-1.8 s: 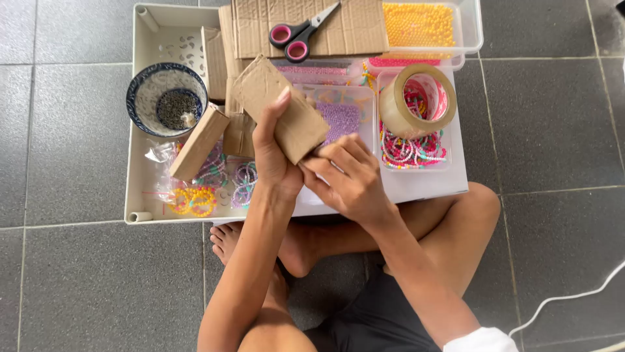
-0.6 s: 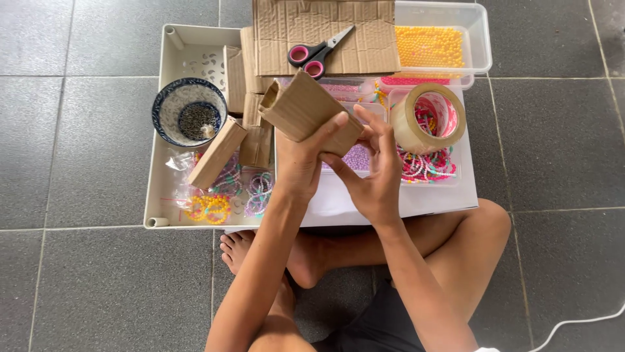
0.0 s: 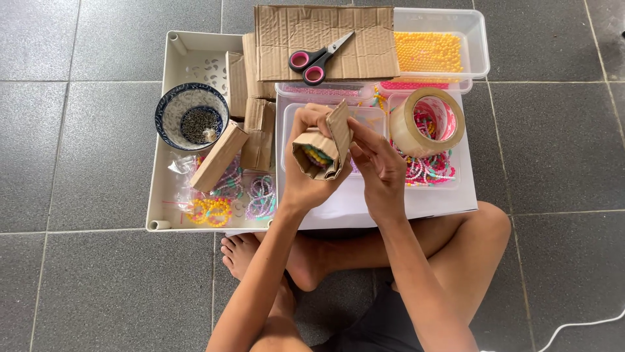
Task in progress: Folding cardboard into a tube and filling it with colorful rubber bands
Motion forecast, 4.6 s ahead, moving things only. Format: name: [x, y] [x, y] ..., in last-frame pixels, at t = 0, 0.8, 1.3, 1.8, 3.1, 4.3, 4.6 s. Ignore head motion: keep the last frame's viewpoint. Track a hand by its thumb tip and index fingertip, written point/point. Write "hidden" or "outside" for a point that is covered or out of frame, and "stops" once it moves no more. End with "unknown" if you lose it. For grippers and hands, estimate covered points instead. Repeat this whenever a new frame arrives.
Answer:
folded cardboard sleeve with blue printed inside: [323, 143] [304, 139] [300, 138] [325, 123] [335, 124] stops
small clear bag of colorful bracelets: [316, 155] [297, 148] [292, 139] [318, 112] hidden hidden hidden
left hand: [348, 151]/[324, 132] [336, 137]/[307, 136] [344, 138]/[293, 110] [327, 152]/[314, 112] [324, 133]/[314, 107] [330, 136]/[316, 110] [330, 135]/[316, 108]
right hand: [351, 147]/[350, 120] [321, 164]/[333, 127] [321, 158]/[324, 129] [336, 151]/[338, 124] [339, 148]/[342, 119] [323, 164]/[337, 127] [324, 163]/[337, 127]

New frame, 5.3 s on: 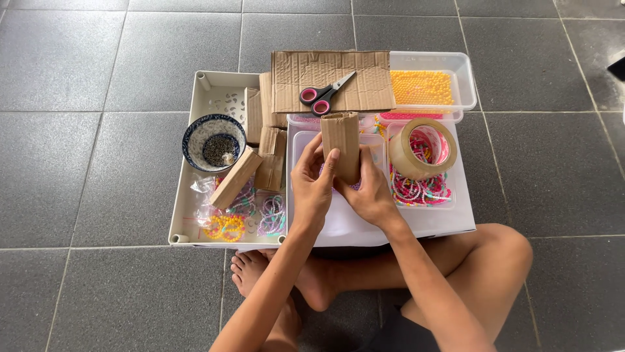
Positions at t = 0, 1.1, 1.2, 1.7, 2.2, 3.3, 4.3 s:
folded cardboard sleeve with blue printed inside: [341, 147] [335, 144] [335, 142] [337, 149] [341, 146] [357, 153] [348, 163]
left hand: [341, 150]/[326, 128] [333, 144]/[322, 128] [333, 143]/[323, 126] [334, 150]/[323, 133] [342, 146]/[333, 132] [347, 166]/[344, 138] [340, 171]/[350, 146]
right hand: [332, 180]/[347, 154] [325, 176]/[350, 140] [324, 173]/[353, 140] [325, 183]/[351, 151] [328, 179]/[347, 150] [335, 173]/[356, 142] [372, 162]/[358, 139]

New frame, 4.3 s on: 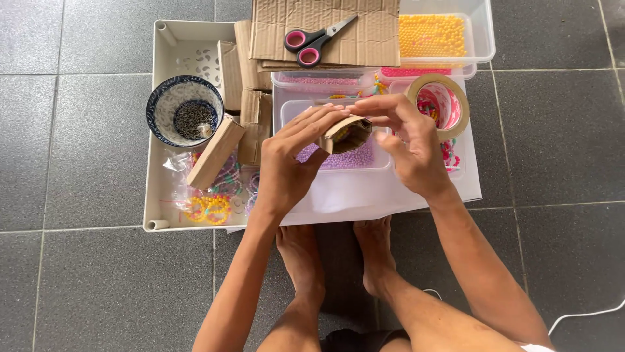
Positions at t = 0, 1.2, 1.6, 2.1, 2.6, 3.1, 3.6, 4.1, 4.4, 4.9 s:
folded cardboard sleeve with blue printed inside: [346, 134] [352, 133] stops
left hand: [335, 144]/[348, 113] [340, 138]/[358, 119] [340, 138]/[359, 117] [346, 136]/[360, 114] [347, 137]/[359, 115] [348, 139]/[365, 113] [343, 145]/[361, 120] stops
right hand: [374, 133]/[357, 105] [368, 125]/[360, 115] [368, 119]/[358, 109] [373, 122]/[358, 105] [372, 121]/[356, 104] [372, 119]/[353, 108] [371, 131]/[354, 114] [377, 133]/[359, 113] [376, 127]/[358, 115] [376, 124]/[355, 110]

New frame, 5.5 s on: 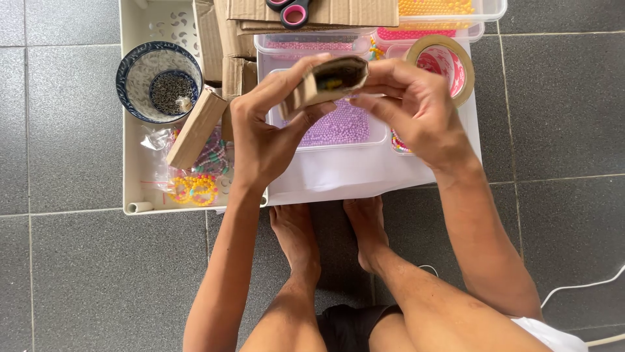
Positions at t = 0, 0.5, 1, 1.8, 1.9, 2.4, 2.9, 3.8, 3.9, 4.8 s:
folded cardboard sleeve with blue printed inside: [325, 83] [319, 78] [319, 85] [326, 100] [331, 102] [325, 103] [321, 103] [323, 100] [318, 98] [313, 121]
small clear bag of colorful bracelets: [333, 83] hidden hidden [323, 102] [329, 103] [323, 111] [320, 107] [323, 100] [317, 97] [321, 133]
left hand: [335, 105]/[320, 57] [304, 82]/[311, 65] [335, 111]/[318, 85] [363, 122]/[321, 63] [363, 112]/[324, 70] [362, 115]/[317, 88] [355, 119]/[305, 84] [356, 116]/[320, 76] [351, 110]/[316, 73] [312, 96]/[293, 75]
right hand: [355, 105]/[352, 76] [317, 110]/[334, 46] [322, 118]/[335, 61] [336, 109]/[341, 69] [341, 103]/[353, 51] [356, 109]/[342, 63] [338, 107]/[336, 68] [329, 113]/[339, 66] [327, 111]/[335, 64] [330, 127]/[341, 118]

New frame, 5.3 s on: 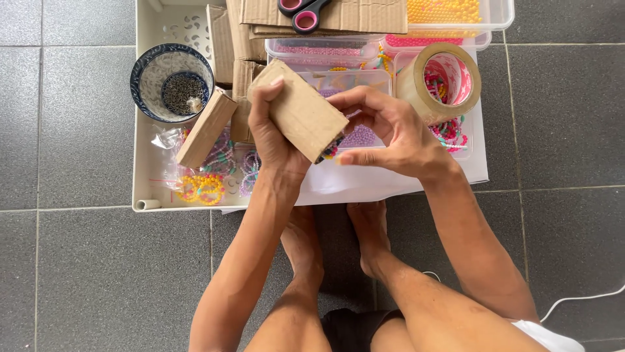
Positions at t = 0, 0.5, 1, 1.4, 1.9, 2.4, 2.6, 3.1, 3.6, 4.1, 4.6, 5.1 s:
folded cardboard sleeve with blue printed inside: [298, 110] [297, 107] [301, 111] [294, 100] [293, 86] [292, 71] [279, 64] [319, 71] [338, 71] [362, 77] stops
small clear bag of colorful bracelets: [331, 149] [330, 147] [329, 144] [318, 138] [338, 115] [359, 91] [357, 79] [384, 59] [418, 24] [349, 57] [353, 76] [353, 76]
left hand: [288, 84]/[292, 82] [281, 80]/[286, 79] [282, 81]/[285, 82] [264, 67]/[284, 71] [257, 58]/[283, 54] [261, 58]/[244, 40] [260, 54]/[235, 49] [311, 89]/[282, 56] [359, 112]/[361, 86] [358, 87]/[354, 90] [365, 94]/[364, 33] [367, 101]/[356, 20]
right hand: [336, 161]/[327, 101] [323, 141]/[332, 108] [324, 134]/[333, 112] [326, 132]/[317, 128] [327, 116]/[336, 109] [353, 93]/[359, 90] [362, 83]/[372, 85] [386, 57]/[398, 61] [447, 14]/[456, 19] [375, 53]/[378, 52] [360, 71]/[359, 63] [369, 72]/[371, 61]

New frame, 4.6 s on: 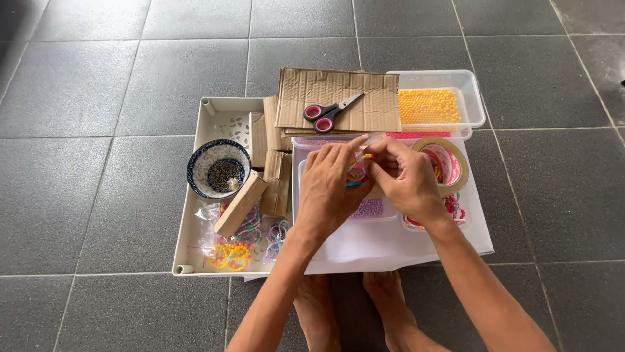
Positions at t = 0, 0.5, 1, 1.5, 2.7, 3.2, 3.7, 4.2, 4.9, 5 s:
small clear bag of colorful bracelets: [359, 166] [360, 167] [358, 173] [358, 173] [346, 174] [345, 169] [338, 168] [343, 171] [349, 172] [352, 172]
left hand: [370, 179]/[366, 137] [372, 184]/[359, 131] [373, 184]/[360, 143] [371, 179]/[360, 143] [358, 173]/[364, 153] [365, 165]/[368, 150] [357, 150]/[360, 145] [361, 160]/[364, 142] [371, 170]/[359, 142] [369, 169]/[356, 140]
right hand: [364, 162]/[363, 157] [371, 163]/[373, 155] [374, 163]/[375, 157] [373, 166]/[375, 158] [369, 173]/[366, 168] [367, 172]/[365, 168] [361, 183]/[352, 173] [364, 170]/[358, 166] [365, 171]/[370, 160] [371, 167]/[378, 159]

